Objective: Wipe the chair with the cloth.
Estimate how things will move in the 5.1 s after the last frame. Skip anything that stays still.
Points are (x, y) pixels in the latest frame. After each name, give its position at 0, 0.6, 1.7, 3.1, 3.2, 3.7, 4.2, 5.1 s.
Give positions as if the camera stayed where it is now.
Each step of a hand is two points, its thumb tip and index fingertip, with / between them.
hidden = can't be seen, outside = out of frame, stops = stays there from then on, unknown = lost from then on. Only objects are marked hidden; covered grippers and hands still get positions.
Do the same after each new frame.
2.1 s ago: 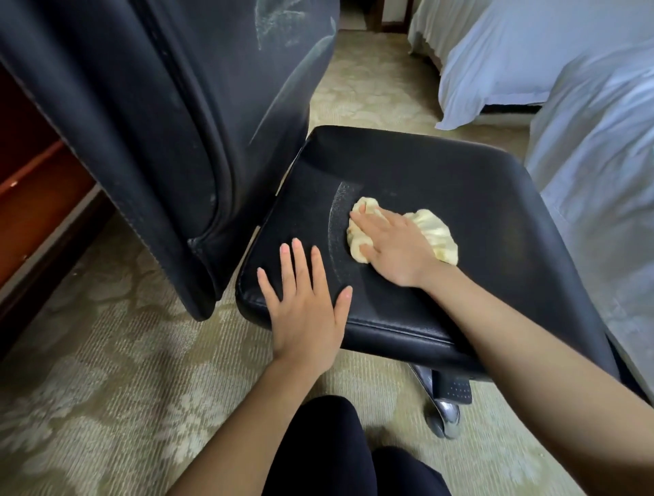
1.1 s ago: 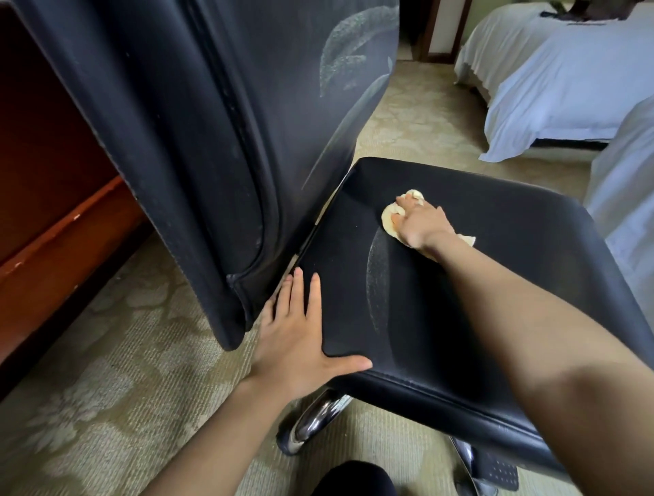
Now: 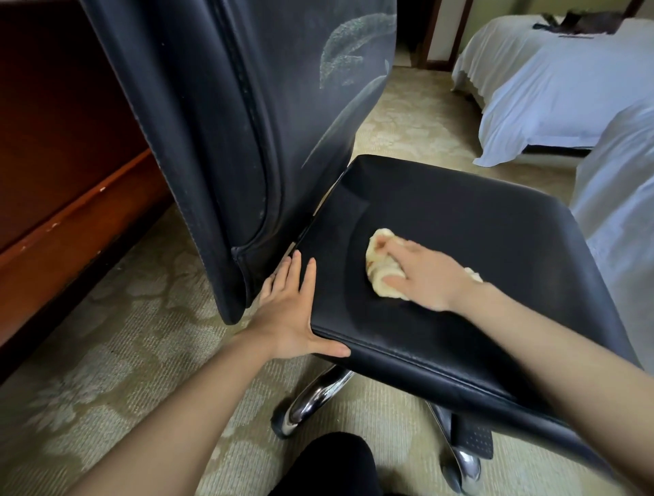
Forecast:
yellow cloth: (393, 266) (363, 193) (392, 229) (337, 225) (334, 229) (343, 297) (300, 267) (385, 344)
left hand: (351, 351)/(311, 251) (340, 343)/(307, 240) (336, 338)/(306, 240) (329, 322)/(274, 245) (328, 320)/(264, 252) (325, 325)/(254, 292) (330, 343)/(258, 291) (320, 347)/(254, 287)
right hand: (387, 272)/(383, 250) (351, 191)/(358, 184) (393, 237)/(389, 218) (300, 238)/(290, 220) (298, 246)/(285, 225) (343, 319)/(312, 304) (279, 279)/(258, 257) (385, 392)/(358, 367)

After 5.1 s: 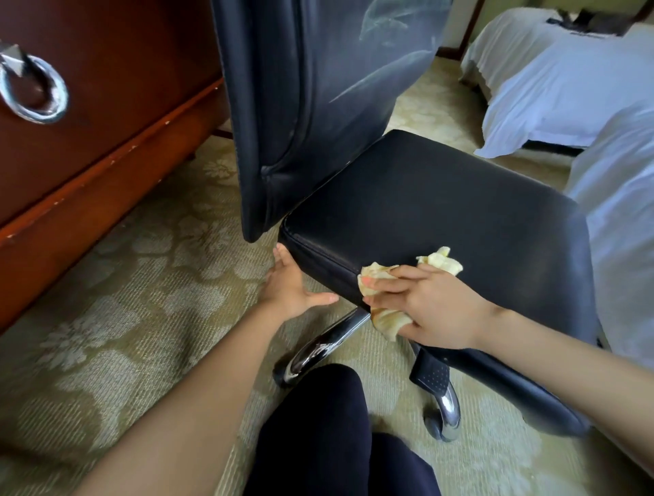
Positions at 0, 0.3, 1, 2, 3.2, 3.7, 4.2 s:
yellow cloth: (399, 291) (450, 333) (472, 336) (497, 331) (334, 227) (304, 246) (410, 333)
left hand: (337, 295)/(277, 240) (343, 290)/(293, 238) (471, 305)/(464, 298) (406, 279)/(421, 267) (348, 287)/(284, 238) (327, 285)/(285, 234) (338, 252)/(278, 233)
right hand: (396, 331)/(373, 310) (447, 375)/(429, 362) (513, 292)/(526, 319) (499, 293)/(501, 302) (327, 234)/(327, 212) (318, 266)/(297, 246) (435, 364)/(415, 348)

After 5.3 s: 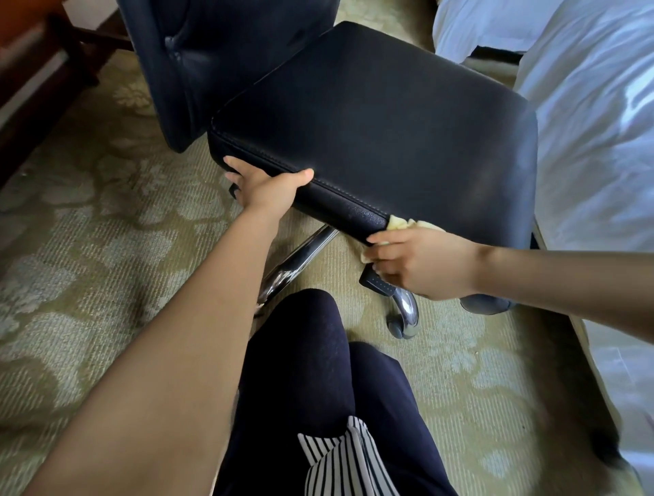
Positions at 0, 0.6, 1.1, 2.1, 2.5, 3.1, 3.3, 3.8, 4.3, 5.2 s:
yellow cloth: (401, 233) (406, 263) (328, 200) (300, 58) (247, 87) (317, 154) (385, 193) (501, 240) (508, 193) (292, 212)
black leather swivel chair: (322, 107) (322, 107) (322, 107) (322, 107) (322, 107) (336, 83) (336, 78) (337, 87) (342, 91) (361, 108)
left hand: (308, 171)/(225, 160) (319, 183)/(278, 145) (302, 168)/(276, 132) (249, 131)/(236, 107) (246, 134)/(235, 111) (291, 149)/(270, 104) (360, 175)/(350, 123) (391, 193)/(391, 153) (389, 194)/(391, 158) (325, 148)/(330, 159)
right hand: (404, 275)/(393, 270) (412, 273)/(399, 271) (325, 209)/(299, 195) (294, 65)/(302, 62) (248, 89)/(247, 88) (321, 168)/(308, 142) (386, 205)/(380, 173) (496, 245)/(509, 211) (500, 199)/(505, 185) (295, 201)/(292, 196)

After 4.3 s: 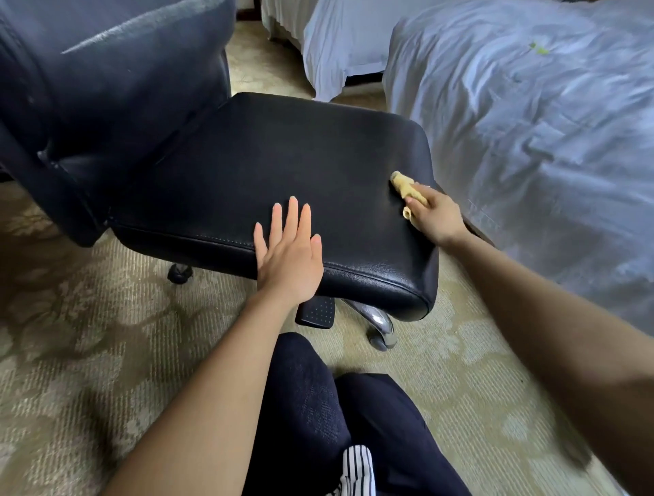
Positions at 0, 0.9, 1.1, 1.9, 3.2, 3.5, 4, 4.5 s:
yellow cloth: (409, 192) (227, 284) (213, 292) (401, 238) (395, 242) (441, 199) (344, 181) (333, 268)
black leather swivel chair: (235, 159) (256, 169) (257, 171) (266, 172) (286, 164) (280, 162) (277, 162) (291, 157)
left hand: (311, 232)/(300, 200) (235, 216)/(246, 222) (227, 211)/(237, 234) (311, 263)/(273, 224) (320, 233)/(293, 201) (331, 240)/(299, 206) (320, 244)/(291, 205) (258, 237)/(248, 203)
right hand: (405, 200)/(404, 187) (225, 274)/(222, 268) (217, 288)/(212, 281) (404, 246)/(409, 215) (410, 268)/(396, 236) (445, 213)/(436, 201) (338, 190)/(334, 182) (354, 292)/(329, 268)

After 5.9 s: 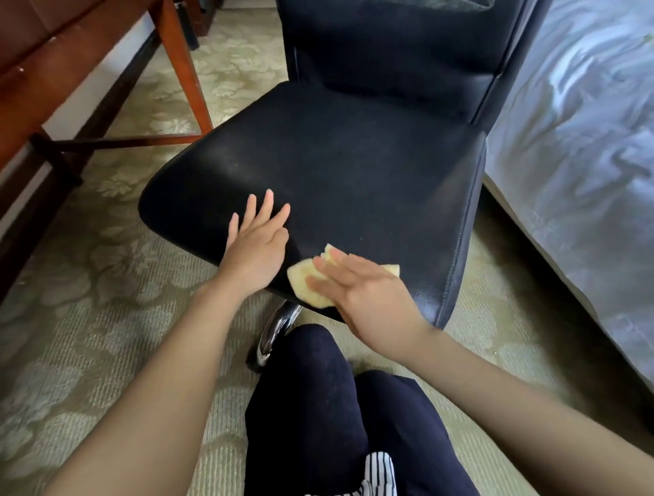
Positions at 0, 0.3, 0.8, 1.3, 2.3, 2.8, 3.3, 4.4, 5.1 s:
yellow cloth: (322, 280) (385, 326) (446, 277) (458, 212) (418, 229) (306, 289) (498, 229) (325, 282) (321, 277)
black leather swivel chair: (353, 148) (355, 151) (354, 153) (367, 157) (382, 163) (387, 177) hidden (384, 184) (372, 189)
left hand: (281, 225)/(288, 199) (362, 242)/(366, 210) (391, 269)/(397, 235) (368, 271)/(371, 243) (327, 220)/(339, 207) (295, 210)/(323, 218) unknown
right hand: (347, 306)/(318, 292) (404, 337)/(377, 327) (450, 283)/(435, 256) (457, 213)/(454, 190) (416, 244)/(423, 216) (340, 285)/(313, 274) (495, 230)/(511, 209) (353, 286)/(331, 269) (326, 296)/(317, 270)

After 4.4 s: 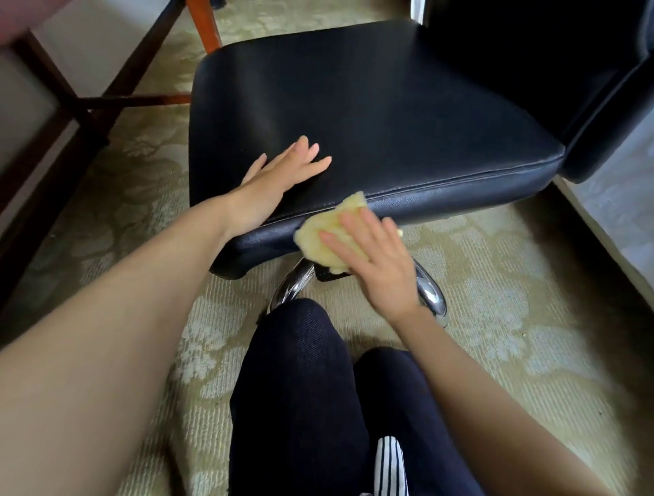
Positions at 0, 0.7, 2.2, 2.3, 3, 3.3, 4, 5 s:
yellow cloth: (335, 235) (330, 227) (542, 172) (557, 163) (398, 190) (399, 221) (491, 179) (471, 207)
black leather swivel chair: (409, 112) (394, 119) (401, 115) (398, 114) (415, 104) stops
left hand: (304, 140)/(340, 158) (326, 143)/(350, 160) (298, 148)/(336, 152) (294, 148)/(336, 153) (273, 150)/(299, 155) (286, 132)/(281, 145) (421, 182)/(406, 146) (432, 185)/(414, 142)
right hand: (366, 243)/(341, 219) (335, 249)/(325, 218) (544, 172)/(563, 147) (563, 163)/(568, 142) (386, 217)/(379, 179) (409, 246)/(394, 213) (505, 173)/(506, 159) (465, 227)/(479, 189)

